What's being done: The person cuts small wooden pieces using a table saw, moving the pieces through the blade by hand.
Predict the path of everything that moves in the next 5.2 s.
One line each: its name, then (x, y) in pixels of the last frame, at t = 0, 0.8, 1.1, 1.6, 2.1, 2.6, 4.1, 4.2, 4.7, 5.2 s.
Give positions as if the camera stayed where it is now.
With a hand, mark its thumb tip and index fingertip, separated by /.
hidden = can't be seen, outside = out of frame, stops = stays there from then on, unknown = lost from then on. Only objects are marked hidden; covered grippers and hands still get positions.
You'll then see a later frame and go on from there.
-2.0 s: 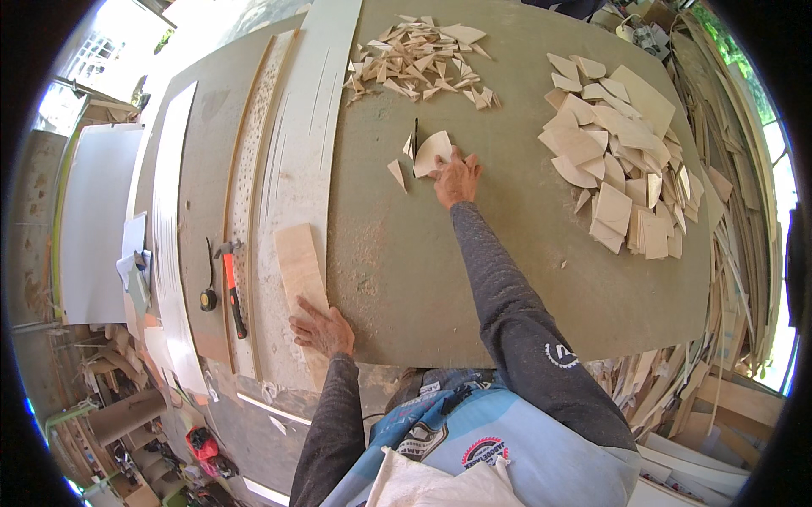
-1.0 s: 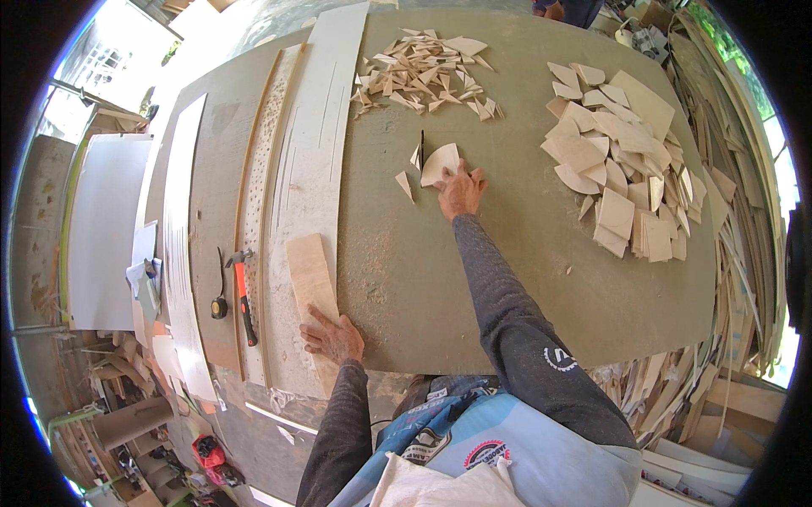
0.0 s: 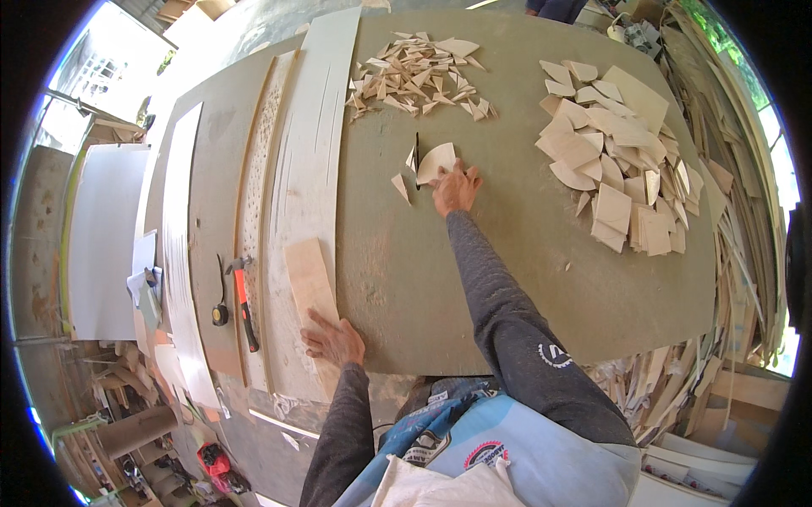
quarter-circle plywood piece: (435, 162) (440, 152) (473, 157) (495, 187) (495, 187) (495, 187) (495, 187) (494, 186) (485, 229) hidden
long rectangular plywood board: (312, 294) (312, 294) (315, 295) (370, 274) (372, 185) (340, 143) (286, 205) (288, 254) (307, 318) (318, 342)
triangular wood offcut: (400, 186) (400, 186) (400, 186) (400, 186) (395, 132) hidden hidden hidden hidden hidden
left hand: (342, 321)/(307, 311) (344, 320)/(307, 310) (346, 321)/(312, 310) (387, 306)/(360, 278) (378, 218)/(357, 189) (343, 172)/(324, 152) (299, 241)/(275, 224) (304, 281)/(277, 269) (338, 340)/(305, 334) (286, 359)/(274, 343)
right hand: (436, 184)/(439, 172) (438, 168)/(445, 162) (471, 175)/(479, 167) (502, 229)/(508, 219) (501, 227)/(506, 218) (504, 227)/(508, 218) (503, 211)/(509, 205) (497, 188)/(508, 172) (493, 250)/(485, 207) (510, 405)/(505, 403)

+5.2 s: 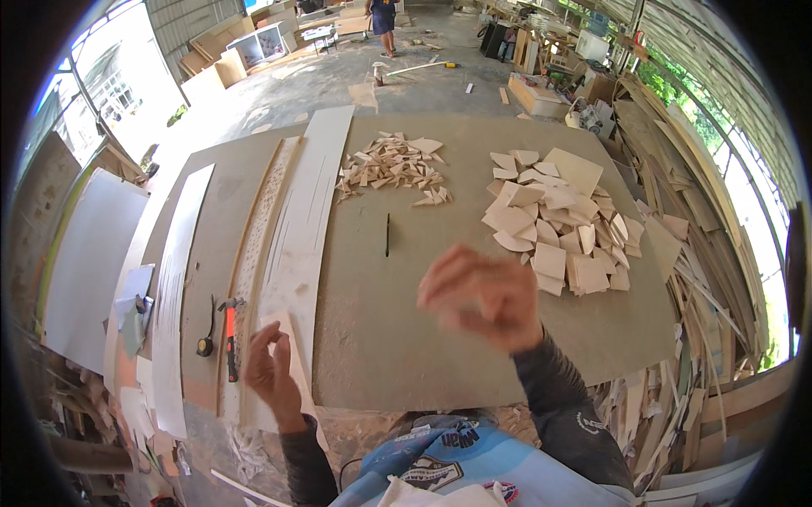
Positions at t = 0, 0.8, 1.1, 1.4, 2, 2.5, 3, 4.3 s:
left hand: (282, 340)/(274, 327) outside outside (295, 339)/(273, 316) (320, 388)/(287, 369) (330, 376)/(288, 358) (345, 381)/(288, 357) (345, 383)/(287, 359)
right hand: (444, 313)/(439, 307) outside (608, 453)/(599, 453) (482, 319)/(479, 318) (546, 321)/(549, 325) (563, 280)/(582, 241) (554, 293)/(560, 275) (551, 285)/(561, 269)

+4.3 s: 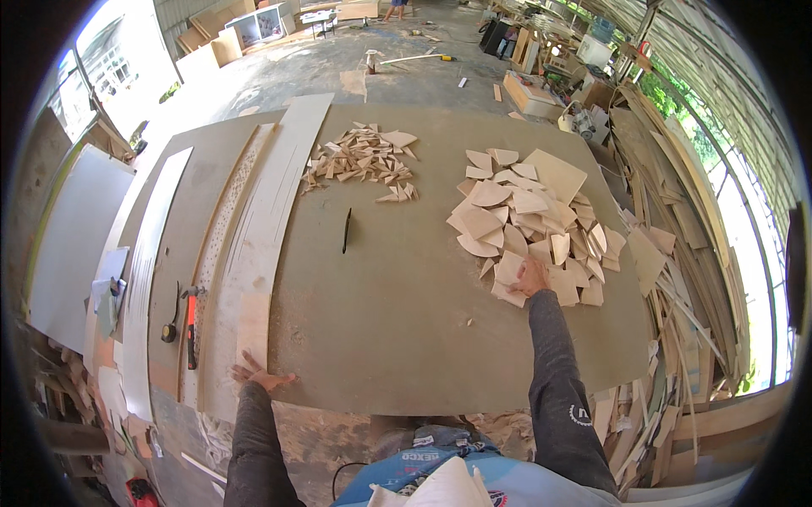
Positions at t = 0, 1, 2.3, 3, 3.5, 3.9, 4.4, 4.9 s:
square plywood piece: (513, 270) (385, 305) (359, 265) (360, 264) (359, 260) stops
right hand: (509, 291)/(521, 275) (409, 321)/(415, 311) (368, 284)/(370, 255) (369, 282)/(369, 254) (369, 279)/(370, 252) stops

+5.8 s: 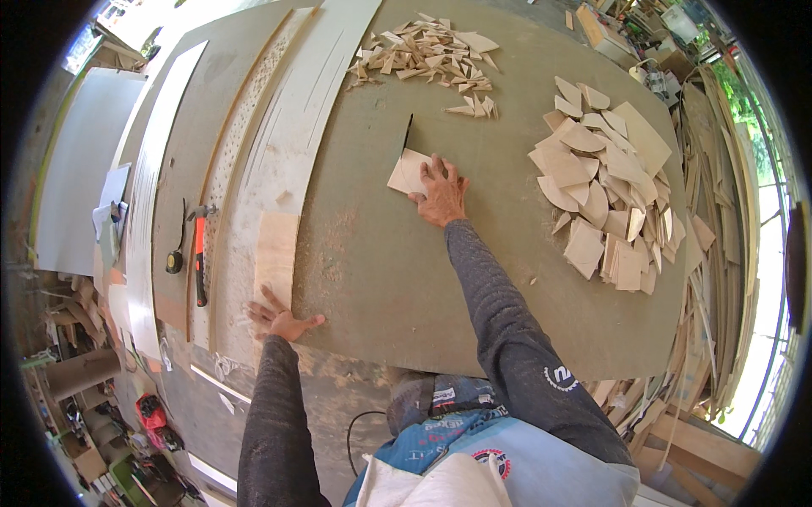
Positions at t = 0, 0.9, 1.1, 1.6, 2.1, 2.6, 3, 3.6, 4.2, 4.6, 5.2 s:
square plywood piece: (409, 174) (410, 175) (410, 173) (408, 178) (410, 177) (406, 172) (408, 165) (415, 153) (422, 157) (418, 170) (416, 171)
right hand: (413, 197)/(426, 167) (417, 200)/(426, 171) (417, 197)/(425, 168) (417, 203)/(424, 174) (415, 202)/(424, 173) (413, 198)/(424, 169) (414, 190)/(425, 162) (416, 177)/(428, 150) (426, 184)/(432, 153) (419, 198)/(426, 168) (418, 198)/(426, 168)

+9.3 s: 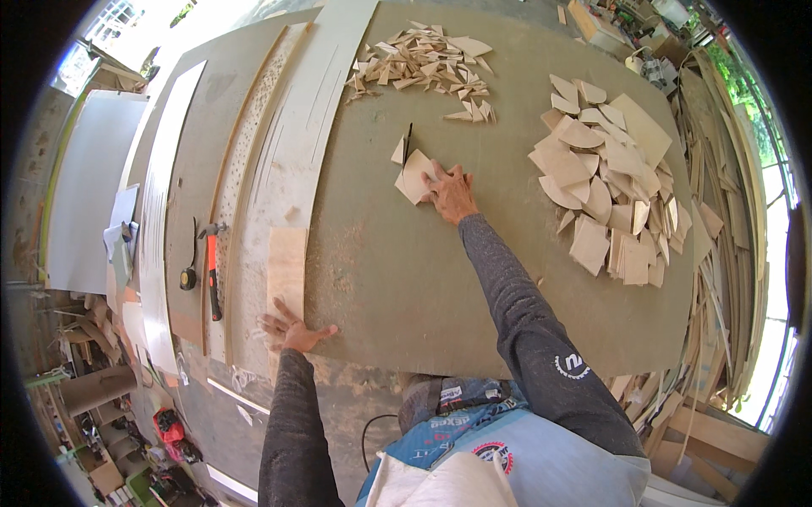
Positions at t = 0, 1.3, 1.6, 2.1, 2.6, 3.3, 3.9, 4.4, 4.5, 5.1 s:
square plywood piece: (415, 176) (417, 173) (418, 178) (419, 173) (418, 171) (425, 230) (456, 260) (370, 341) (387, 296) (423, 186)
right hand: (425, 199)/(424, 178) (424, 195)/(423, 174) (428, 202)/(423, 178) (425, 199)/(425, 176) (426, 196)/(424, 174) (437, 250)/(434, 231) (456, 291)/(471, 259) (402, 351)/(374, 326) (408, 325)/(391, 290) (429, 212)/(428, 186)

